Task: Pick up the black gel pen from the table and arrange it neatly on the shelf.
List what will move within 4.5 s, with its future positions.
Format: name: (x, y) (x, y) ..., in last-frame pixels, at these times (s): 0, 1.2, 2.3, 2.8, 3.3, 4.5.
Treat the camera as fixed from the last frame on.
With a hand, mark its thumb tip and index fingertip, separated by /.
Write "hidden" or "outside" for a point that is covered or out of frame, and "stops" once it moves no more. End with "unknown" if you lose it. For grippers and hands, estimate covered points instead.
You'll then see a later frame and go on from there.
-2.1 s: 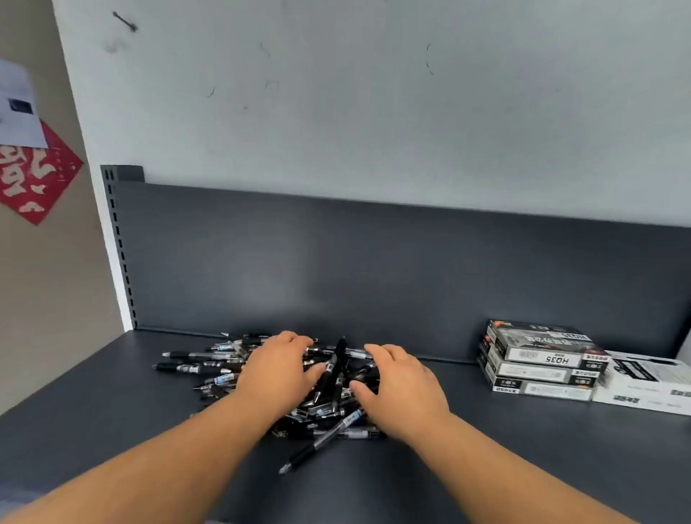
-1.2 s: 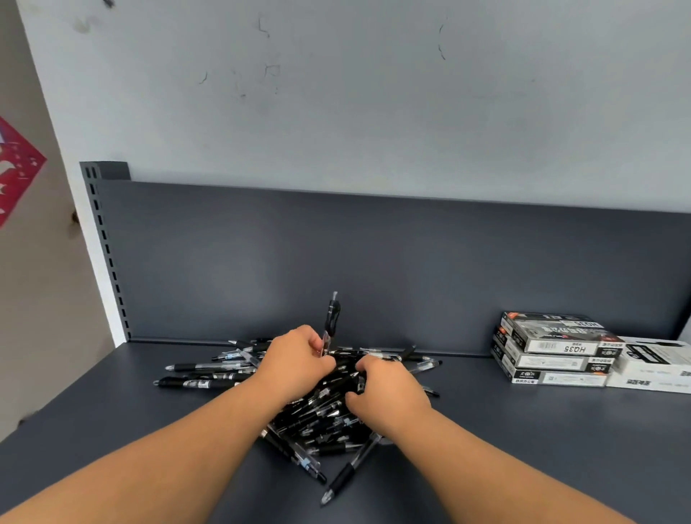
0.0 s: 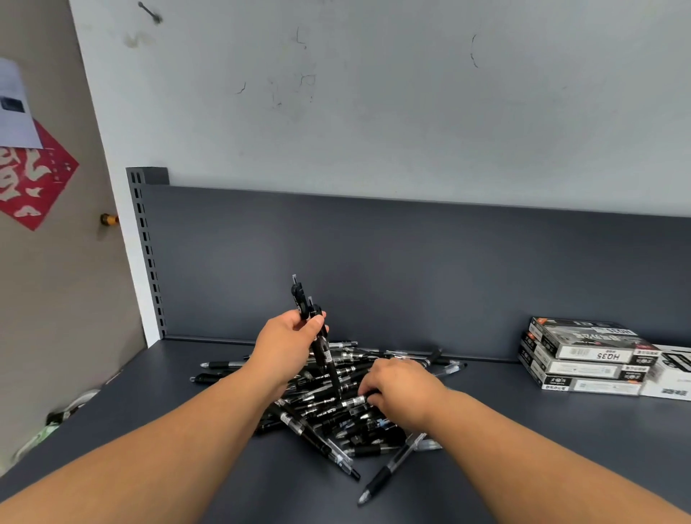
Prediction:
bunch of black gel pens: (317, 335) (328, 354) (614, 480) (606, 491) (590, 493) (584, 442)
left hand: (320, 313)/(327, 316) (313, 341)/(293, 298) (582, 435)/(545, 404) (591, 467)/(548, 424) (588, 474)/(555, 427) (368, 402)/(356, 375)
right hand: (365, 392)/(355, 385) (323, 366)/(320, 370) (613, 475)/(638, 486) (653, 517)/(609, 458) outside/(598, 473) (417, 403)/(409, 374)

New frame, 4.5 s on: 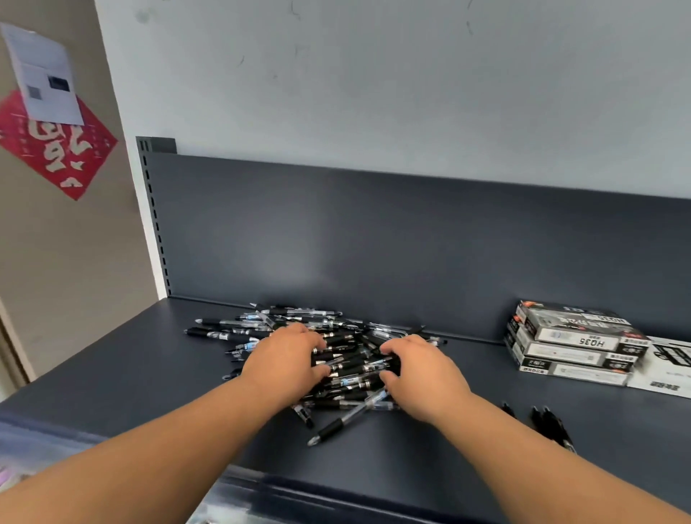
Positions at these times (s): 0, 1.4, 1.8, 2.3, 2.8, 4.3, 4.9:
bunch of black gel pens: hidden (330, 329) (275, 316) (218, 339) (278, 314) (585, 377) (652, 484)
left hand: (334, 361)/(328, 338) (324, 332)/(328, 323) (262, 329)/(264, 321) (236, 342)/(233, 329) (284, 331)/(291, 330) (534, 350)/(540, 366) (553, 420)/(534, 416)
right hand: (380, 367)/(379, 340) (342, 335)/(338, 322) (288, 336)/(305, 313) (274, 363)/(282, 373) (300, 320)/(301, 314) (558, 323)/(564, 352) (575, 414)/(612, 434)

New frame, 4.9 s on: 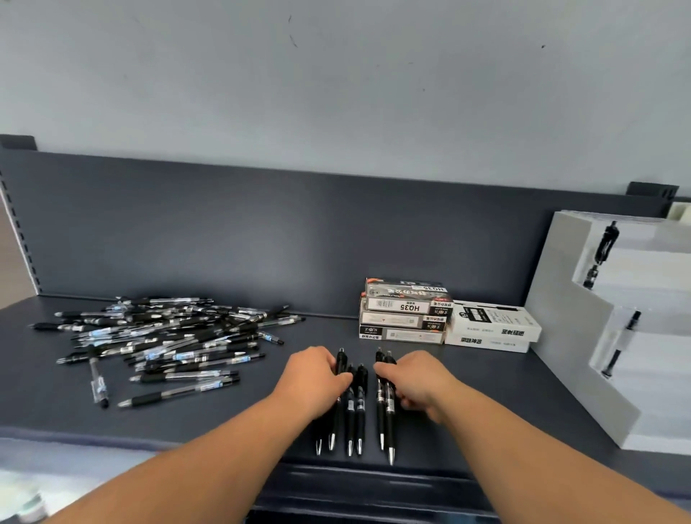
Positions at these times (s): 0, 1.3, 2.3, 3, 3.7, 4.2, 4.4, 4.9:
bunch of black gel pens: (354, 411) (354, 416) (382, 393) stops
bunch of black gel pens: (383, 404) (380, 424) (383, 396) stops
bunch of clear gel pens with black grips: hidden hidden (169, 397) (193, 390) (193, 354) (193, 324) (206, 328) (174, 314)
left hand: (350, 370)/(335, 369) (354, 394)/(345, 370) (141, 335)/(150, 317) (189, 372)/(198, 370) (196, 347)/(208, 347) (192, 334)/(198, 329) (198, 332)/(204, 328) (175, 321)/(181, 314)
right hand: (376, 365)/(395, 377) (359, 380)/(355, 363) (186, 371)/(191, 360) (219, 394)/(228, 375) (220, 342)/(221, 328) (237, 364)/(250, 350) (235, 370)/(241, 366) (194, 288)/(188, 290)

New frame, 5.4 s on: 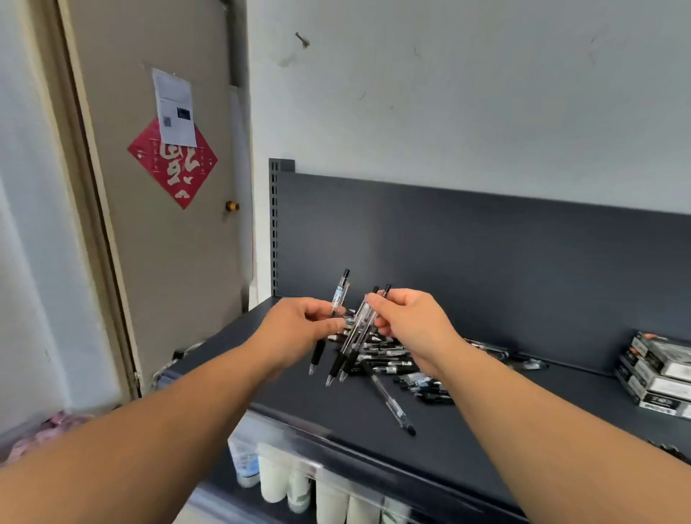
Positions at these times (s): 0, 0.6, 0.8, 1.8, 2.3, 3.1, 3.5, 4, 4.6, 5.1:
bunch of clear gel pens with black grips: (348, 337) (258, 353) (254, 361) (245, 365) stops
bunch of clear gel pens with black grips: hidden hidden hidden hidden hidden hidden (379, 314) (437, 308) (437, 316) (461, 318)
left hand: (345, 324)/(348, 314) (258, 339)/(257, 330) (257, 351)/(254, 343) (246, 358)/(251, 348) (272, 342)/(281, 322) (357, 342)/(360, 337) (380, 304)/(384, 294) (445, 306)/(449, 296) (439, 309)/(447, 297) (456, 306)/(461, 295)
right hand: (370, 294)/(367, 303) (276, 319)/(279, 325) (267, 335)/(270, 337) (246, 367)/(258, 349) (282, 348)/(301, 330) (408, 356)/(408, 336) (416, 347)/(411, 331) (442, 341)/(436, 334) (465, 397)/(452, 380) (467, 331)/(468, 323)

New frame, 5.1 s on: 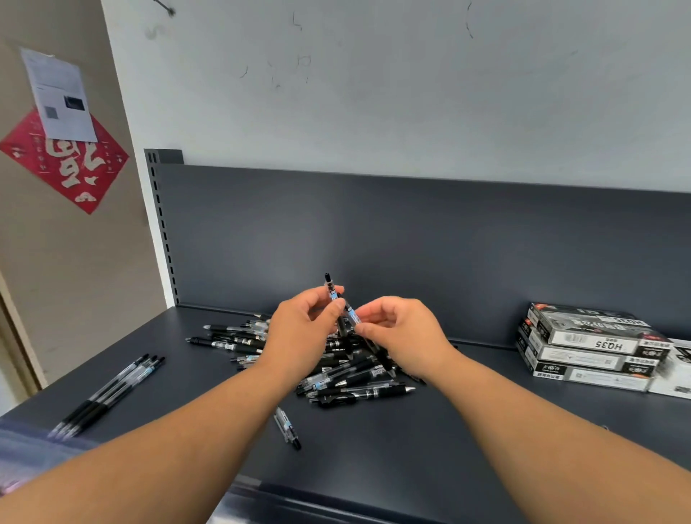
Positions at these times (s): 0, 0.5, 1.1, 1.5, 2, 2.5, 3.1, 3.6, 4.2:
bunch of clear gel pens with black grips: (347, 312) (375, 320) (373, 319) (374, 316) (349, 301) (189, 295) (167, 370) (161, 398) (144, 396)
left hand: (339, 300)/(344, 288) (370, 298)/(375, 289) (371, 301)/(375, 291) (372, 299)/(376, 289) (343, 280)/(350, 267) (152, 259)/(155, 248) (153, 346)/(151, 331) (149, 367)/(159, 342) (130, 383)/(147, 357)
right hand: (354, 326)/(354, 316) (418, 331)/(409, 321) (437, 366)/(429, 367) (420, 348)/(418, 343) (354, 296)/(347, 284) (184, 279)/(184, 271) (161, 339)/(164, 338) (162, 359)/(181, 351) (134, 401)/(156, 375)

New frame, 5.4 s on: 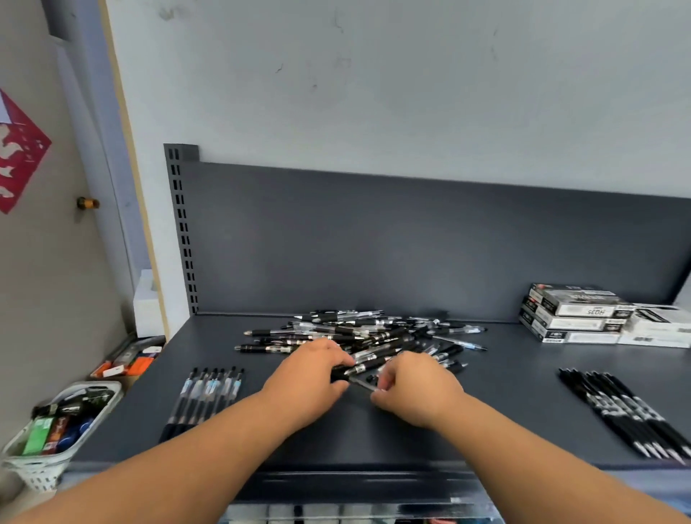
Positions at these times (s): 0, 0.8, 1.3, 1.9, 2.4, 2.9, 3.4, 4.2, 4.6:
bunch of clear gel pens with black grips: (362, 382) (432, 324) (480, 308) (464, 304) (462, 304) (471, 304) (456, 302) (330, 322) (251, 379)
left hand: (351, 376)/(358, 353) (423, 331)/(434, 319) (469, 306)/(470, 303) (453, 308)/(459, 308) (450, 310)/(456, 309) (458, 311)/(468, 310) (450, 308)/(451, 304) (315, 293)/(318, 295) (228, 342)/(219, 331)
right hand: (371, 392)/(381, 394) (467, 349)/(461, 337) (499, 292)/(501, 291) (477, 308)/(464, 310) (471, 330)/(482, 338) (492, 342)/(495, 347) (475, 319)/(470, 321) (332, 311)/(333, 313) (261, 362)/(264, 366)

